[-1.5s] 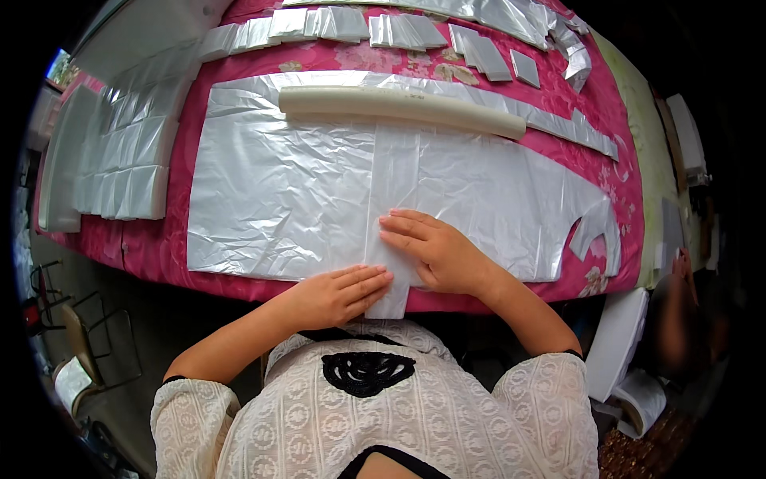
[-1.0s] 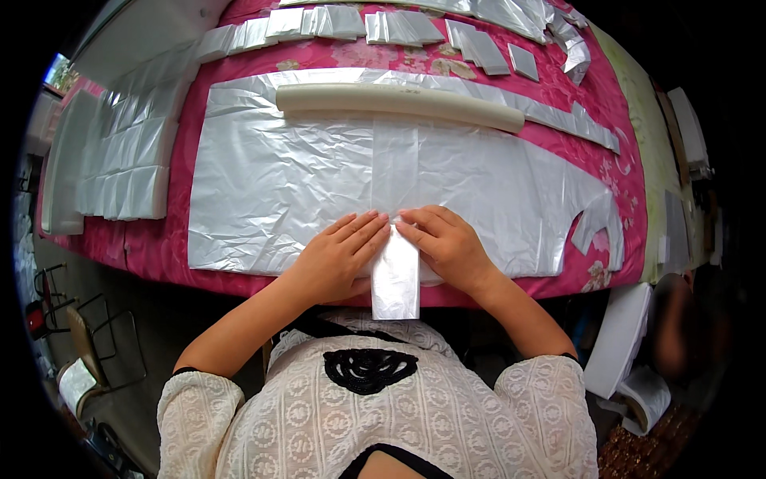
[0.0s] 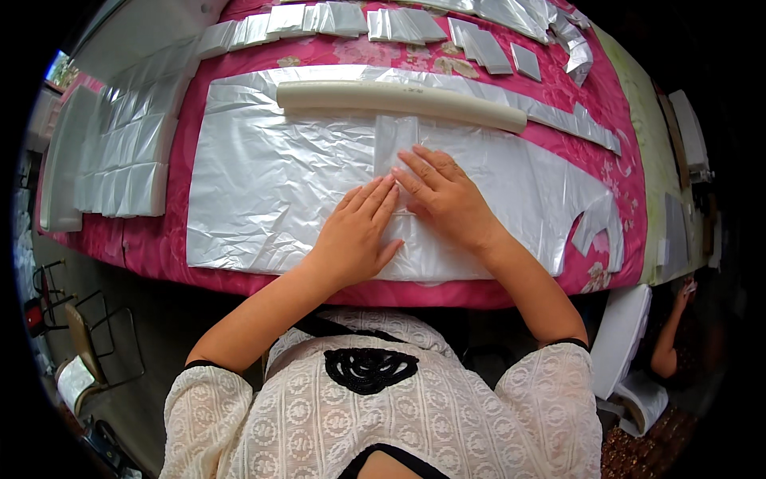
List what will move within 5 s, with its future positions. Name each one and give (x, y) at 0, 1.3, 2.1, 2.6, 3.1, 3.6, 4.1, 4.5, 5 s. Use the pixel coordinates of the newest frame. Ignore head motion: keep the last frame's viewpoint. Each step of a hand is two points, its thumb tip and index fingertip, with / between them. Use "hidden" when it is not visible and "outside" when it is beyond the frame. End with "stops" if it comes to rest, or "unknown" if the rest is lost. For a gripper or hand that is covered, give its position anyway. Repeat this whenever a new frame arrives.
cream plastic tube: (403, 98) (403, 98) (403, 98) (403, 98) (403, 98) (403, 98) (401, 133) (415, 200) (436, 209)
folded translucent plastic apron: (396, 170) (388, 184) (391, 194) (341, 229) (380, 206) (528, 69) (533, 65) stops
left hand: (394, 240)/(394, 187) (370, 197)/(342, 150) (416, 226)/(383, 153) (311, 315)/(322, 312) (306, 306)/(307, 280) (318, 310)/(322, 282) (355, 248)/(369, 206) (415, 225)/(411, 159) (437, 240)/(430, 169)
right hand: (409, 202)/(403, 164) (404, 187)/(414, 202) (422, 205)/(435, 200) (297, 252)/(305, 197) (390, 212)/(393, 205) (535, 65)/(547, 70) (443, 181)/(446, 143) (495, 224)/(514, 187) (544, 215)/(562, 188)

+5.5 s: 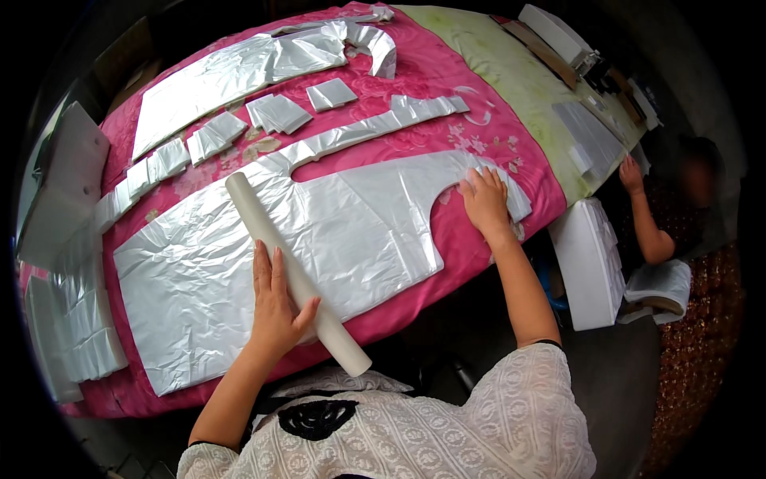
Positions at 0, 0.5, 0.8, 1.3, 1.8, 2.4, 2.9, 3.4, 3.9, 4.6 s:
cream plastic tube: (291, 278) (297, 276) (295, 277) (287, 278) (311, 267) (310, 267) (302, 264) (302, 264) (302, 264) (286, 279)
translucent plastic apron: (306, 254) (317, 250) (322, 250) (266, 292) (261, 286) (259, 279) (257, 271) (251, 269) (255, 265) (247, 270)
left hand: (312, 298)/(277, 247) (322, 301)/(290, 245) (326, 298)/(295, 248) (180, 296)/(191, 305) (165, 314)/(164, 313) (310, 290)/(292, 244) (311, 292)/(290, 245) (312, 294)/(290, 246) (315, 283)/(300, 244) (290, 331)/(244, 269)
right hand: (462, 185)/(475, 169) (481, 171)/(488, 169) (411, 209)/(423, 202) (336, 353)/(353, 331) (359, 354)/(372, 340) (355, 359)/(370, 345) (283, 161)/(282, 187) (374, 53)/(345, 53) (168, 387)/(145, 340) (293, 310)/(265, 265)

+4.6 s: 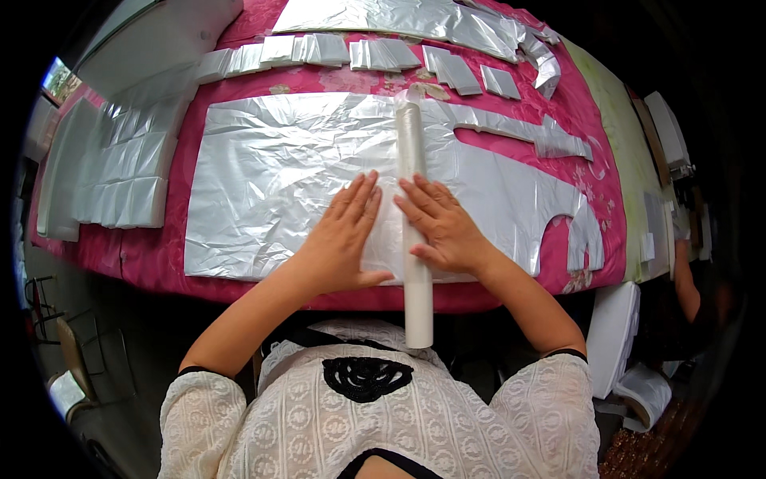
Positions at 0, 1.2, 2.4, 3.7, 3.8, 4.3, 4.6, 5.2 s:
cream plastic tube: (415, 219) (227, 226) (259, 190) (294, 187) (295, 192) (305, 283) (304, 281) (305, 293)
translucent plastic apron: (347, 192) (226, 210) (255, 168) (296, 161) (297, 166) (337, 222) (330, 232) (380, 191)
left hand: (387, 269)/(377, 190) (256, 325)/(243, 305) (299, 299)/(295, 284) (270, 268)/(294, 267) (273, 269)/(294, 270) (295, 332)/(292, 326) (287, 331)/(292, 331) (276, 363)/(286, 352)
right hand: (404, 250)/(398, 197) (234, 237)/(220, 217) (254, 201)/(279, 196) (280, 282)/(291, 261) (282, 287)/(294, 266) (286, 299)/(298, 281) (381, 141)/(387, 148) (435, 120)/(439, 130)

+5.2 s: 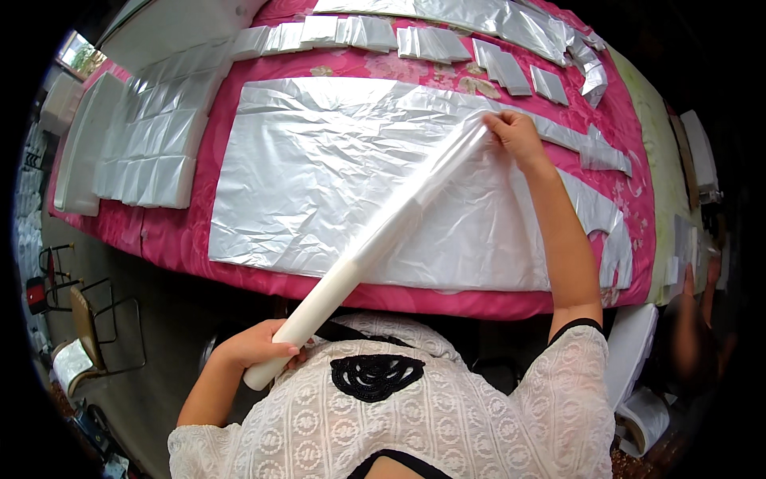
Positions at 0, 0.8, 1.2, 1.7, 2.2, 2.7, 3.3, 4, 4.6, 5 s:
cream plastic tube: (335, 285) (404, 217) (404, 217) (515, 161) (418, 193) (433, 101) stops
translucent plastic apron: (421, 186) (419, 185) (416, 184) (411, 199) (405, 222) (408, 206) (406, 218) (407, 232) (412, 180) (410, 174)
left hand: (299, 355)/(309, 343) (383, 284)/(402, 244) (407, 320)/(416, 255) (409, 316)/(418, 255) (404, 302)/(419, 269) (406, 306)/(424, 273) (376, 306)/(385, 293) (379, 250)/(400, 222) (412, 249)/(404, 194) (409, 237)/(402, 187)
right hand: (484, 118)/(487, 128) (450, 110)/(452, 117) (447, 124)/(452, 104) (512, 184)/(517, 153) (439, 206)/(424, 176) (435, 119)/(429, 90) (432, 245)/(408, 223) (431, 235)/(420, 224) (420, 192)/(426, 205) (420, 210)/(420, 169)

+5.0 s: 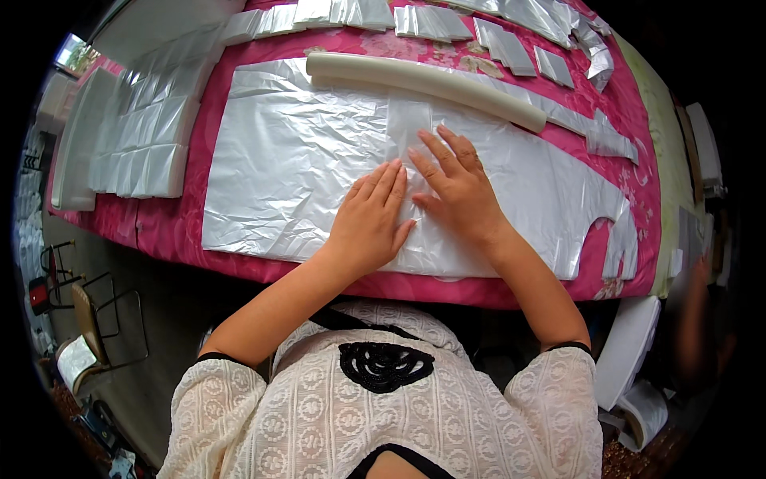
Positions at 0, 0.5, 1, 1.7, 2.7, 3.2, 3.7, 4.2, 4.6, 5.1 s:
translucent plastic apron: (409, 156) (411, 160) (405, 209) (398, 176) (404, 190) (358, 234) (380, 262) (575, 85) (555, 77) (558, 75)
left hand: (409, 222)/(401, 169) (390, 196)/(403, 168) (380, 243)/(398, 216) (386, 190)/(365, 137) (420, 215)/(390, 148) (329, 301)/(342, 302) (335, 291)/(334, 269) (339, 257)/(342, 225) stops
right hand: (421, 194)/(420, 151) (439, 171)/(414, 152) (430, 223)/(416, 212) (409, 178)/(428, 196) (424, 188)/(432, 174) (317, 256)/(324, 199) (388, 251)/(388, 242) (584, 88)/(586, 84) (576, 89)/(580, 87) (545, 115)/(546, 99)

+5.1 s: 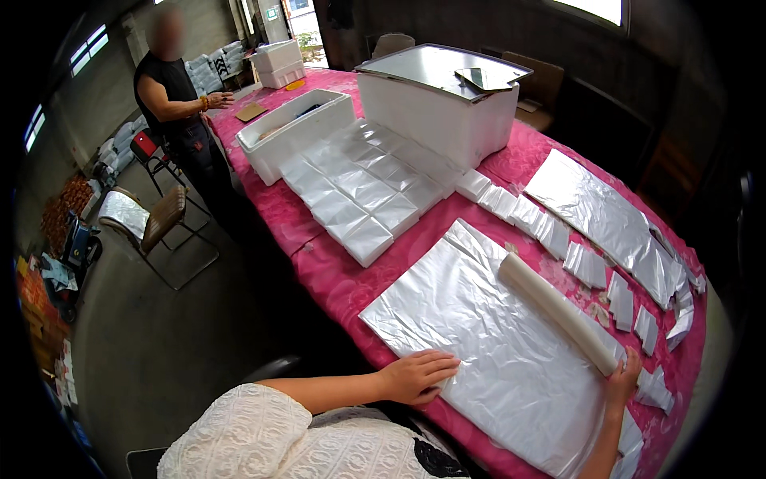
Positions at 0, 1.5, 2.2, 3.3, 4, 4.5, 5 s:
cream plastic tube: (565, 314) (564, 309) (559, 318) (553, 385) (554, 383) (548, 389) (550, 397)
left hand: (438, 387)/(457, 370) (438, 385)/(458, 367) (423, 379)/(444, 364) (466, 381)/(480, 362) (465, 377)/(480, 358) (515, 411)/(537, 371) (530, 439)/(561, 395)
right hand: (621, 362)/(629, 349) (576, 346)/(592, 328) (562, 345)/(579, 332) (529, 415)/(567, 393) (531, 414)/(558, 398) (547, 414)/(573, 393) (605, 437)/(625, 420)

